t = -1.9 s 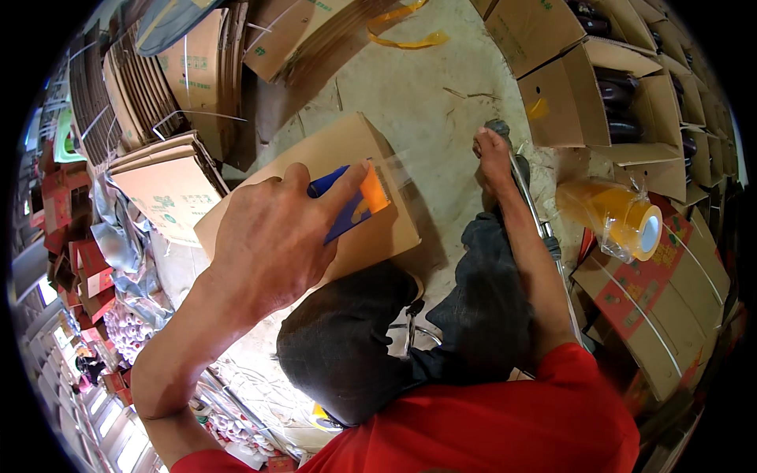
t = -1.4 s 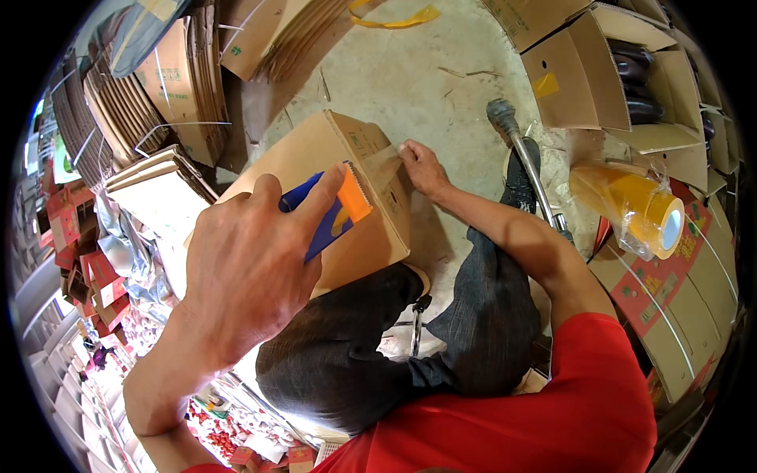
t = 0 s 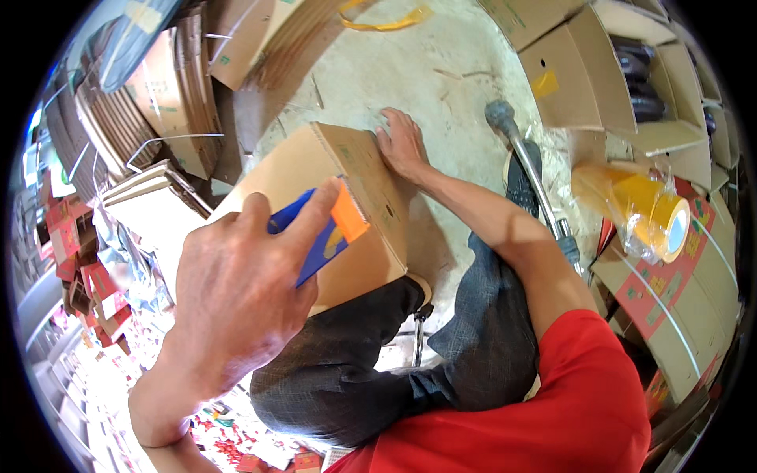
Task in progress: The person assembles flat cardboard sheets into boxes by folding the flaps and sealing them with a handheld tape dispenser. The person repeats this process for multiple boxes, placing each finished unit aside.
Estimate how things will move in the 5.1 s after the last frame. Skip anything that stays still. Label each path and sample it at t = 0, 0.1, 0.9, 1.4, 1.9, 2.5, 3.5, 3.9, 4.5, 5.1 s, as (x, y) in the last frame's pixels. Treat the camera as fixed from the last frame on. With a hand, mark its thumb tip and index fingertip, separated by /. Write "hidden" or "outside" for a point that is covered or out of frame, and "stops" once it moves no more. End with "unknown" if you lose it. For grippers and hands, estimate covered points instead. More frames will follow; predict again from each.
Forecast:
blue and orange tape dispenser with yellow roll: (319, 227) (318, 230) (263, 258) (253, 284) (243, 296) (198, 319) (264, 269) (250, 263) (287, 315) (276, 332)
brown cardboard box with green print: (325, 213) (311, 219) (267, 282) (269, 274) (271, 267) (269, 234) (364, 173) (366, 164) (364, 170) (305, 217)
left hand: (295, 268)/(328, 185) (294, 266)/(321, 193) (327, 228)/(319, 218) (279, 246)/(278, 224) (269, 258)/(259, 240) (205, 315)/(202, 286) (284, 263)/(273, 239) (283, 267)/(284, 255) (313, 315)/(284, 307) (237, 234)/(225, 215)
right hand: (385, 119)/(386, 108) (380, 101)/(375, 92) (394, 193)/(389, 160) unknown

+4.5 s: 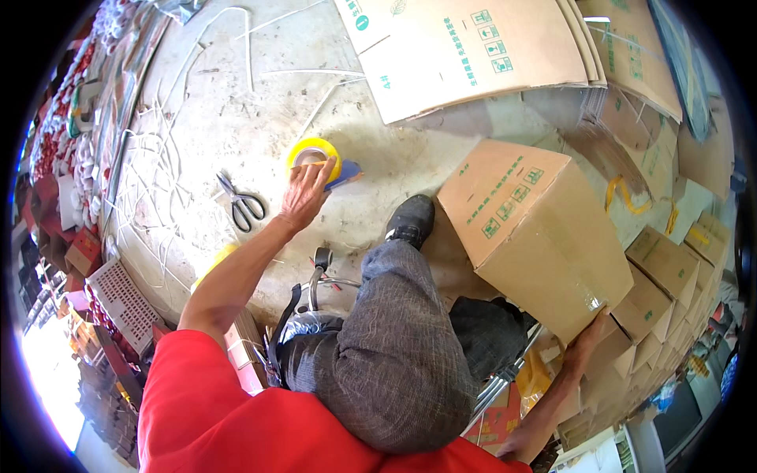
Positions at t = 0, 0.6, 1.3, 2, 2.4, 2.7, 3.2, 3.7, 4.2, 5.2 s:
brown cardboard box with green print: (535, 234) (543, 239) (569, 276) (690, 321) hidden hidden hidden hidden hidden hidden
brown cardboard box with green print: (461, 53) (461, 53) (461, 53) (461, 53) (461, 53) outside outside (654, 463) (559, 315) (560, 310)
left hand: (326, 191)/(332, 158) (519, 154)/(518, 119) (522, 239)/(533, 220) unknown
right hand: (606, 307)/(592, 291) (605, 306)/(591, 293) (578, 330)/(571, 318) (515, 361)/(528, 356) (518, 347)/(529, 339) (521, 328)/(530, 321) (527, 316)/(533, 308) (611, 367)/(619, 350) (596, 364)/(594, 352) (598, 333)/(597, 321)

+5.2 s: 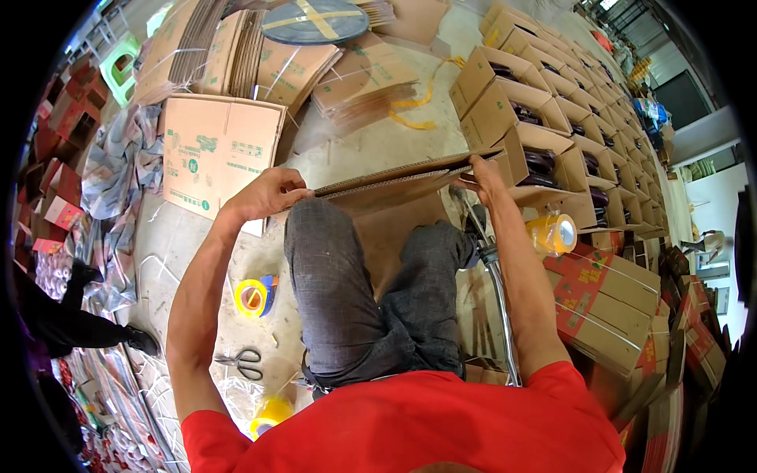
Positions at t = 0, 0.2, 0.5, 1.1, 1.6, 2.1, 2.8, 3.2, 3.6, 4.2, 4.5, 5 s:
brown cardboard box with green print: (396, 183) (390, 166) (377, 160) (390, 158) (396, 153) (389, 152) (392, 151) (386, 151) (394, 156) (372, 162) stops
left hand: (311, 190)/(302, 192) (305, 170)/(296, 170) (292, 140)/(284, 137) (357, 158)/(348, 152) (367, 176)/(349, 162) (364, 176)/(343, 165) (368, 179)/(340, 169) (373, 169)/(345, 158) (375, 154)/(359, 139) (400, 86)/(398, 67) (312, 101)/(298, 87) (270, 138)/(266, 137)
right hand: (469, 158)/(466, 158) (472, 163)/(469, 163) (451, 170)/(453, 157) (414, 172)/(412, 164) (458, 155)/(453, 157) (470, 184)/(459, 193) (461, 147)/(465, 147) (491, 169)/(492, 169) (446, 178)/(443, 177) (437, 170)/(436, 169) stops

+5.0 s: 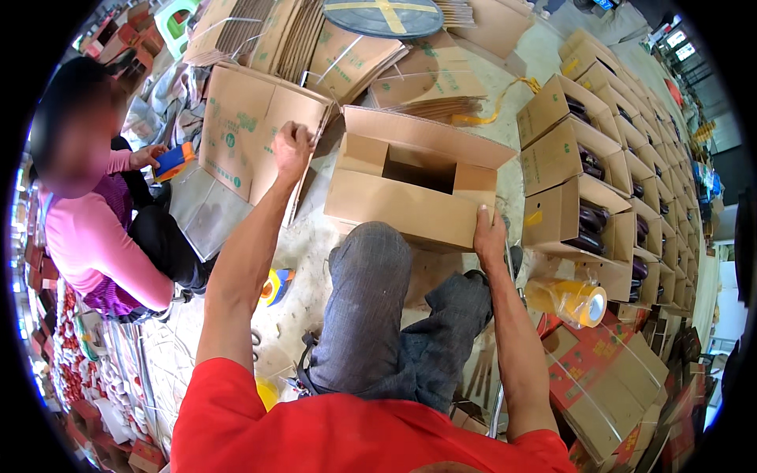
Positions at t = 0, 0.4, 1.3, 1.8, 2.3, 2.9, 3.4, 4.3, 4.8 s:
blue and orange tape dispenser with yellow roll: (276, 286) (276, 286) (276, 286) (276, 286) (276, 286) (276, 286) (276, 286) (269, 256) (433, 165)
brown cardboard box with green print: (418, 180) (416, 185) (413, 196) (416, 196) (414, 185) (410, 191) (411, 181) (400, 179) (379, 197)
left hand: (309, 134)/(306, 131) (433, 127)/(440, 104) (433, 197)/(453, 175) (420, 194)/(441, 167) (437, 190)/(453, 162) (438, 197)/(456, 163) (335, 202)/(328, 184) (287, 265)/(264, 246) (421, 188)/(430, 145)
right hand: (481, 207)/(480, 204) (483, 207)/(483, 204) (477, 211)/(487, 203) (467, 206)/(481, 195) (479, 203)/(491, 193) (488, 197)/(488, 197) (490, 184)/(481, 191) (481, 186)/(475, 190) (461, 184)/(458, 185)

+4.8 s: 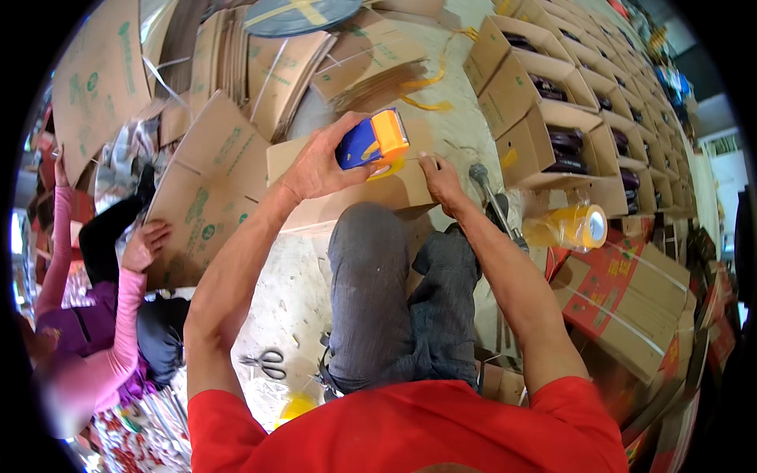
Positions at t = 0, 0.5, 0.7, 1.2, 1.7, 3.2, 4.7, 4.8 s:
blue and orange tape dispenser with yellow roll: (373, 144) (375, 146) (378, 145) (380, 146) (385, 145) (410, 150) stops
brown cardboard box with green print: (349, 189) (350, 180) (347, 182) (347, 182) (347, 182) (347, 182) (396, 155) (390, 161)
left hand: (373, 170)/(371, 126) (373, 169)/(378, 123) (378, 167)/(382, 122) (381, 168)/(384, 124) (385, 166)/(389, 123) (391, 158)/(405, 142) (395, 163)/(416, 140) (396, 164)/(417, 140)
right hand: (422, 156)/(422, 157) (421, 155)/(431, 148) (419, 140)/(422, 140) (413, 129)/(406, 148) (417, 127)/(408, 149) (493, 157)/(489, 170) (423, 137)/(406, 134) (416, 141)/(401, 139)

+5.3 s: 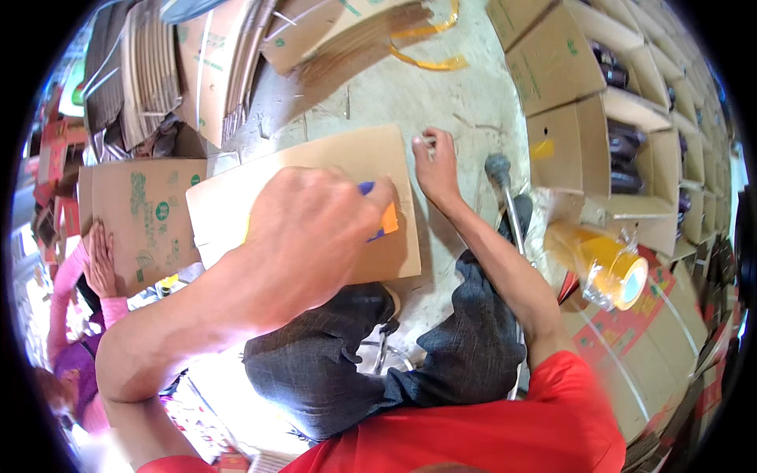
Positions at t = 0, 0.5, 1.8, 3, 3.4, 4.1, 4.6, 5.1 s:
blue and orange tape dispenser with yellow roll: (374, 213) (282, 209) (184, 257) (267, 212) (247, 208) (283, 230) (266, 257) (251, 260)
brown cardboard box with green print: (305, 207) (275, 227) (295, 209) (347, 173) (357, 171) (347, 166) (352, 177) (264, 192)
left hand: (343, 224)/(357, 195) (373, 220)/(375, 199) (197, 250)/(214, 224) (290, 216)/(290, 190) (290, 209)/(293, 200) (318, 225)/(320, 211) (293, 263)/(276, 240) (280, 165)/(269, 149)
right hand: (420, 139)/(425, 133) (419, 164)/(409, 169) (429, 149)/(420, 150) (502, 110)/(493, 118) (512, 113)/(501, 119) (510, 111)/(499, 120) (511, 111)/(498, 115) (506, 117)/(494, 124)

